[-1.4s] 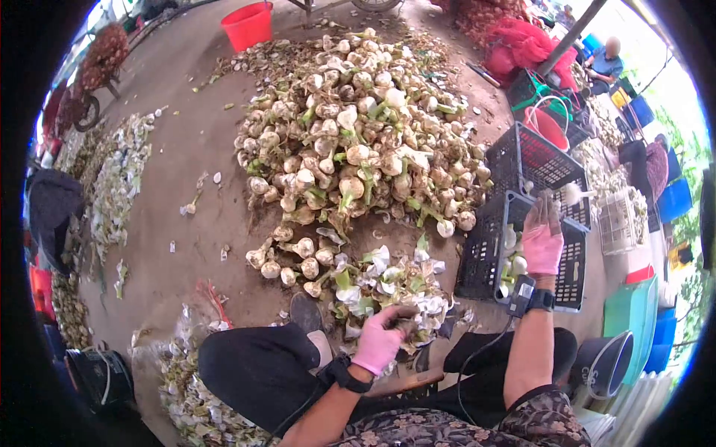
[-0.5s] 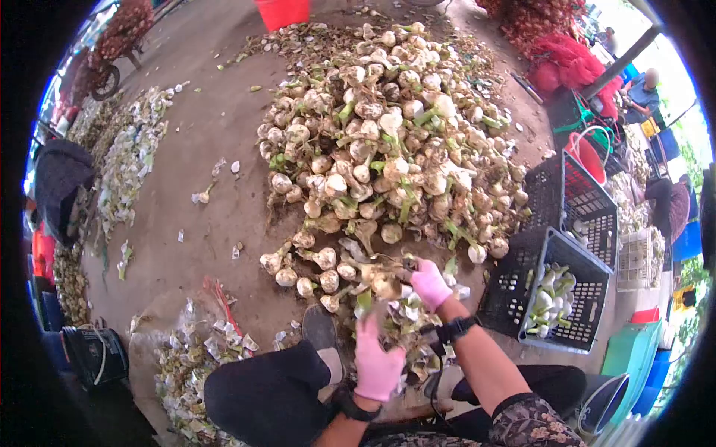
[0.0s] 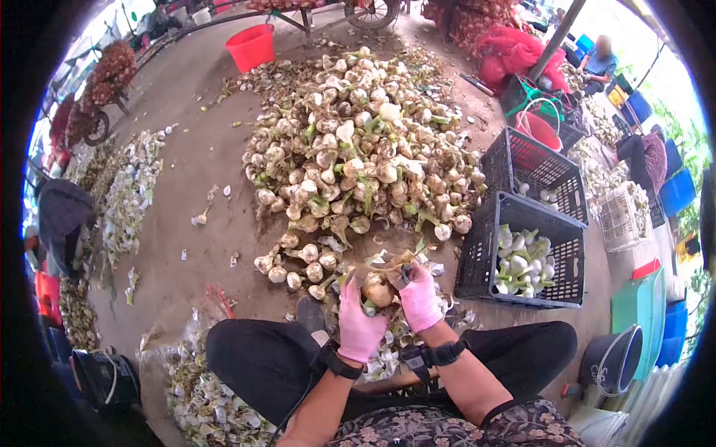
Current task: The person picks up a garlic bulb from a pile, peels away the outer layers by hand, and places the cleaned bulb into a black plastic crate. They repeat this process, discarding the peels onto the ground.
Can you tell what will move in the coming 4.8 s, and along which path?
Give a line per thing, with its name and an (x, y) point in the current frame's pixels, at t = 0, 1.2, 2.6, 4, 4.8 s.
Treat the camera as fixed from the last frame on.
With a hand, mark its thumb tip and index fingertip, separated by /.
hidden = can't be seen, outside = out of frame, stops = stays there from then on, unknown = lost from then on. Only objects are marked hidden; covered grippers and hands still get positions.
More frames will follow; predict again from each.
garlic bulb: (378, 292) (370, 290) (402, 321) hidden hidden
garlic bulb: (443, 231) (443, 231) (443, 231) (418, 243) (381, 292)
left hand: (384, 309)/(363, 272) (385, 307)/(372, 276) (392, 322)/(391, 282) (391, 297)/(382, 283) (389, 307)/(366, 280)
right hand: (388, 271)/(389, 267) (409, 290)/(402, 270) (415, 306)/(410, 295) (415, 249)/(423, 237) (387, 276)/(392, 263)

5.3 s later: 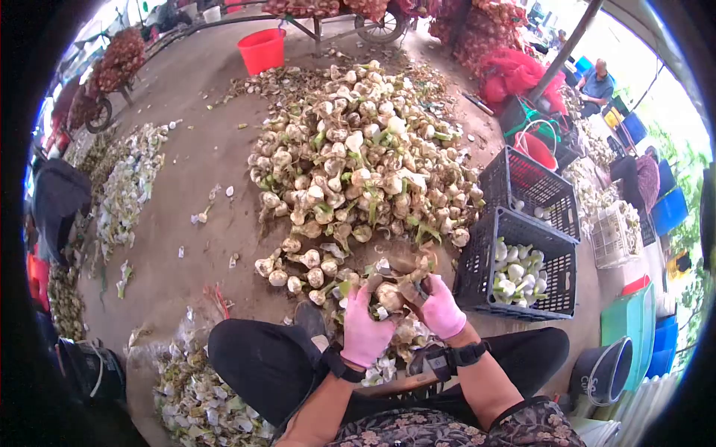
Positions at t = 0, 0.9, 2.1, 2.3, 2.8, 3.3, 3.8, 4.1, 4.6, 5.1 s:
garlic bulb: (388, 296) (385, 294) (392, 279) (397, 283) (395, 290) (399, 291) (416, 319) (408, 302) (404, 307) (409, 310)
small knife: (420, 288) hidden (424, 293) (425, 294) (427, 295) (430, 297) (433, 305) (435, 309) hidden hidden
left hand: (400, 311)/(379, 280) (369, 285)/(383, 280) (387, 294)/(374, 269) (401, 301)/(382, 270) (381, 297)/(387, 278) (376, 289)/(394, 279) (409, 318)/(413, 308) (395, 306)/(405, 294) (397, 306)/(400, 296) (420, 325)/(403, 292)
right hand: (401, 288)/(399, 273) (416, 298)/(408, 280) (412, 295)/(409, 287) (409, 292)/(408, 280) (418, 283)/(412, 270) (414, 294)/(410, 271) (435, 280)/(420, 270) (426, 306)/(418, 286) (427, 312)/(419, 300) (426, 314)/(424, 300)

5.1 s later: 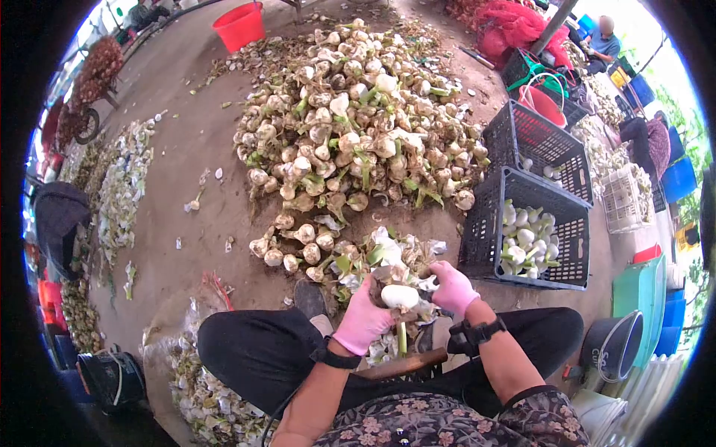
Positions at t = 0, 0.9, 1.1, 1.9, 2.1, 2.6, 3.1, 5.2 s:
garlic bulb: hidden (342, 248) (356, 256) (377, 276) (378, 275) (385, 280) (379, 274) (546, 161)
left hand: (415, 311)/(397, 272) (387, 283)/(383, 264) (377, 279)/(368, 259) (383, 299)/(367, 262) (386, 297)/(369, 260) (356, 267)/(381, 264) (394, 283)/(376, 254) (388, 288)/(376, 265)
right hand: (427, 291)/(424, 276) (350, 250)/(346, 242) (353, 258)/(353, 251) (390, 265)/(382, 261) (389, 267)/(386, 265) (407, 267)/(406, 268) (399, 269)/(400, 266) (522, 181)/(517, 171)

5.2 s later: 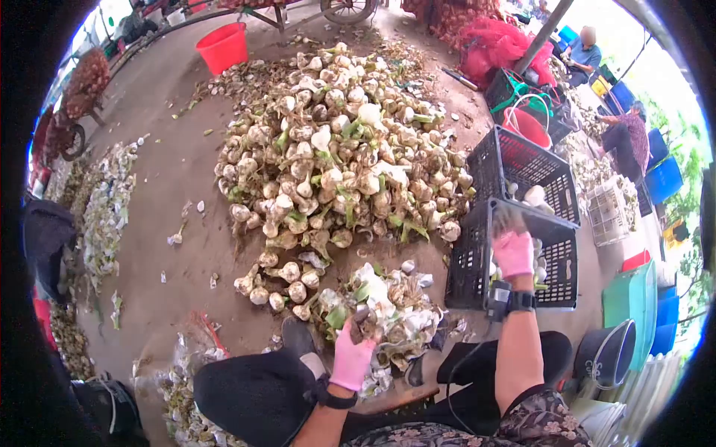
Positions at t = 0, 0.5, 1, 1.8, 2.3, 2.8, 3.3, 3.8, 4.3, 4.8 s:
garlic bulb: hidden (411, 224) (377, 311) (367, 320) (375, 323) (394, 326) (388, 333) (407, 357) (393, 334) (544, 174)
left hand: (377, 334)/(363, 310) (384, 327)/(373, 306) (376, 330)/(361, 297) (363, 326)/(357, 307) (373, 343)/(362, 310) (383, 338)/(372, 311) (383, 337)/(381, 311) (403, 360)/(394, 316) (373, 327)/(369, 315) (388, 341)/(386, 320)
right hand: (511, 218)/(505, 207) (406, 226)/(408, 218) (394, 304)/(390, 290) (391, 320)/(388, 305) (410, 317)/(392, 303) (418, 321)/(411, 291) (413, 324)/(405, 312) (412, 320)/(399, 308) (393, 346)/(387, 311) (457, 225)/(446, 217)

